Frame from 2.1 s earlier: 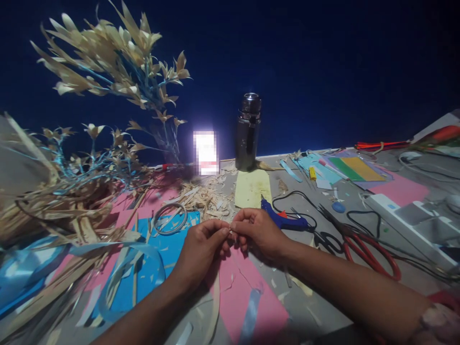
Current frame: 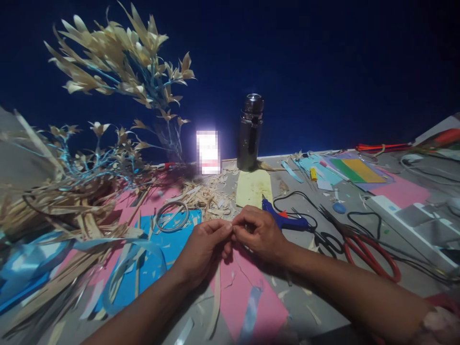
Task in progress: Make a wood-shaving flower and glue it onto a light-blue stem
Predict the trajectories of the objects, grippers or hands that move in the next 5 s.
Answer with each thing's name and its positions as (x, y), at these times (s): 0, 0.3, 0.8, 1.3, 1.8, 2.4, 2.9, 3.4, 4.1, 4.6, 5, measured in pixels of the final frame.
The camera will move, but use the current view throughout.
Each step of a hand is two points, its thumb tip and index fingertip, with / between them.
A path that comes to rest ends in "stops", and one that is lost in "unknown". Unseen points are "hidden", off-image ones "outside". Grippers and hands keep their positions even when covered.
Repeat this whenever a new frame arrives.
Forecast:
small thin wood-shaving piece: (233, 229) (235, 229) (234, 229) (228, 228) (233, 229) (228, 224) (226, 221) (231, 225) (232, 229) (229, 230) (233, 226)
left hand: (236, 225)/(233, 240) (238, 228)/(236, 242) (234, 224)/(237, 236) (231, 222)/(237, 233) (231, 222)/(233, 235) (227, 224)/(231, 227) (220, 221)/(226, 220) (232, 227)/(230, 229) (238, 232)/(232, 231) (233, 225)/(225, 234) (236, 228)/(235, 224)
right hand: (238, 227)/(232, 233) (240, 226)/(239, 231) (242, 221)/(241, 224) (243, 213)/(243, 218) (243, 216)/(242, 220) (245, 209)/(238, 211) (235, 220)/(237, 225) (232, 225)/(235, 231) (231, 233)/(234, 236) (230, 237)/(231, 241) (229, 230)/(236, 236)

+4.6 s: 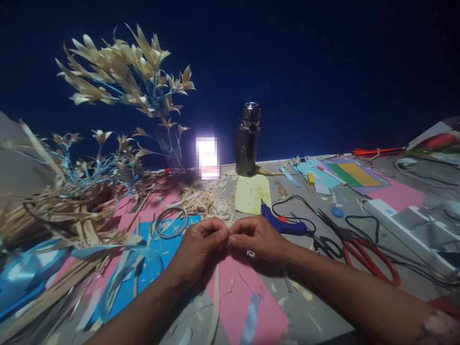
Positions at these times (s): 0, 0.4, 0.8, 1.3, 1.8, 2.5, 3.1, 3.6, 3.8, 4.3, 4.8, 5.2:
left hand: (232, 230)/(224, 240) (235, 233)/(234, 229) (231, 233)/(228, 239) (235, 232)/(235, 246) (232, 231)/(233, 242) (234, 235)/(230, 245) (228, 234)/(227, 245) (228, 222)/(234, 218) (227, 221)/(232, 220) (229, 226)/(222, 235) (230, 229)/(223, 242) (231, 228)/(229, 239)
right hand: (229, 243)/(230, 246) (228, 235)/(235, 241) (231, 239)/(232, 240) (232, 229)/(233, 231) (232, 228)/(235, 230) (234, 232)/(235, 231) (234, 237)/(233, 241) (227, 227)/(232, 232) (224, 231)/(230, 236) (224, 235)/(230, 241) (224, 238)/(229, 244) (226, 238)/(230, 246)

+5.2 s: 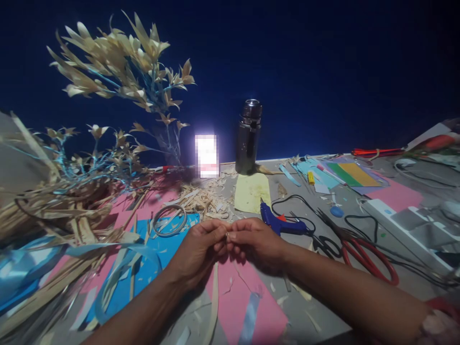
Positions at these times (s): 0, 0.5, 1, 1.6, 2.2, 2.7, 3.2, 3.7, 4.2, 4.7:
left hand: (231, 227)/(228, 238) (231, 230)/(223, 241) (219, 215)/(226, 230) (231, 233)/(224, 240) (224, 237)/(225, 245) (224, 231)/(228, 227) (226, 227)/(223, 235) (216, 227)/(218, 237) (225, 233)/(225, 240) (226, 232)/(231, 239)
right hand: (226, 237)/(229, 245) (226, 239)/(231, 245) (233, 234)/(235, 238) (234, 231)/(232, 232) (235, 233)/(234, 237) (233, 230)/(236, 234) (239, 219)/(236, 218) (232, 228)/(229, 223) (233, 231)/(232, 235) (235, 236)/(236, 236)

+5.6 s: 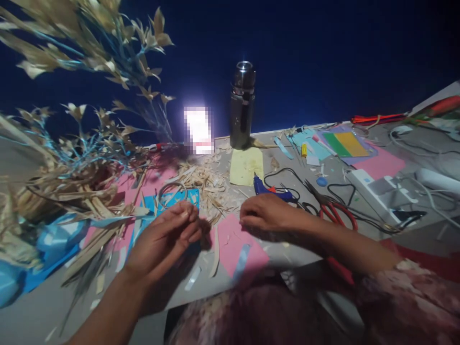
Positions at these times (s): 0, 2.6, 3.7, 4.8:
blue hot glue gun: (270, 193) (270, 193) (263, 193) (285, 168)
small thin wood-shaving piece: hidden hidden (203, 194) (225, 172)
right hand: (242, 220)/(245, 224) (212, 152)/(215, 163) (274, 203)/(269, 192) (292, 179)/(276, 186)

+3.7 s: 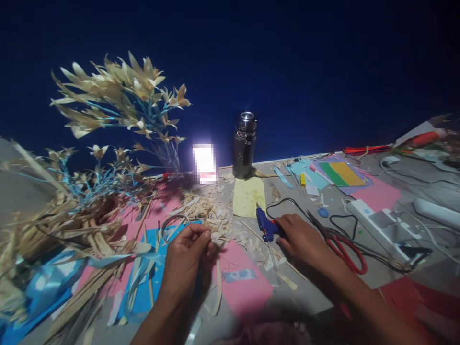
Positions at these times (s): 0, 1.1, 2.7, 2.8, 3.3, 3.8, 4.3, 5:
blue hot glue gun: (269, 226) (290, 205) (279, 220) (281, 219) (287, 221) (276, 228) (276, 216) (276, 216)
small thin wood-shaving piece: (211, 233) (232, 208) (238, 204) (238, 204) (237, 203) (236, 205) (246, 212) (254, 220)
left hand: (216, 231)/(208, 233) (235, 205)/(228, 207) (240, 205)/(233, 208) (240, 206)/(233, 208) (241, 207)/(233, 208) (240, 209)/(233, 211) (251, 213)/(243, 213) (259, 223)/(252, 224)
right hand: (280, 237)/(274, 225) (297, 217)/(281, 221) (287, 239)/(284, 244) (287, 237)/(285, 244) (288, 241)/(285, 244) (278, 240)/(274, 233) (264, 224)/(263, 226) (263, 207)/(264, 211)

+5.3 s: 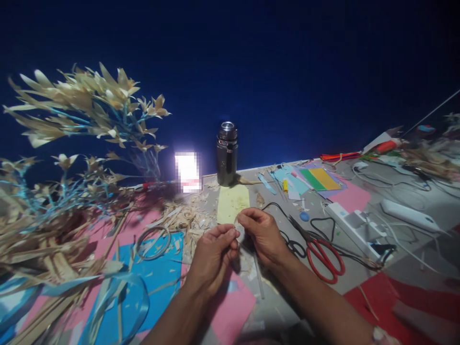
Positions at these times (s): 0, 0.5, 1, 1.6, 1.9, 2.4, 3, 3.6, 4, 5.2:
small thin wood-shaving piece: (236, 226) (235, 226) (234, 229) (237, 238) (236, 241) (226, 249) (206, 268) (221, 263) (225, 260) (222, 254)
left hand: (240, 231)/(234, 228) (242, 232)/(236, 229) (230, 232)/(230, 234) (229, 239)/(232, 241) (229, 240)/(232, 245) (232, 249)/(228, 251) (208, 268)/(204, 270) (220, 263)/(216, 267) (225, 262)/(221, 264) (222, 261)/(216, 261)
right hand: (237, 217)/(240, 219) (235, 220)/(236, 221) (241, 228)/(242, 227) (243, 236)/(241, 240) (244, 237)/(246, 241) (239, 247)/(242, 256) (220, 263)/(220, 270) (222, 263)/(223, 268) (229, 257)/(230, 262) (228, 253)/(228, 256)

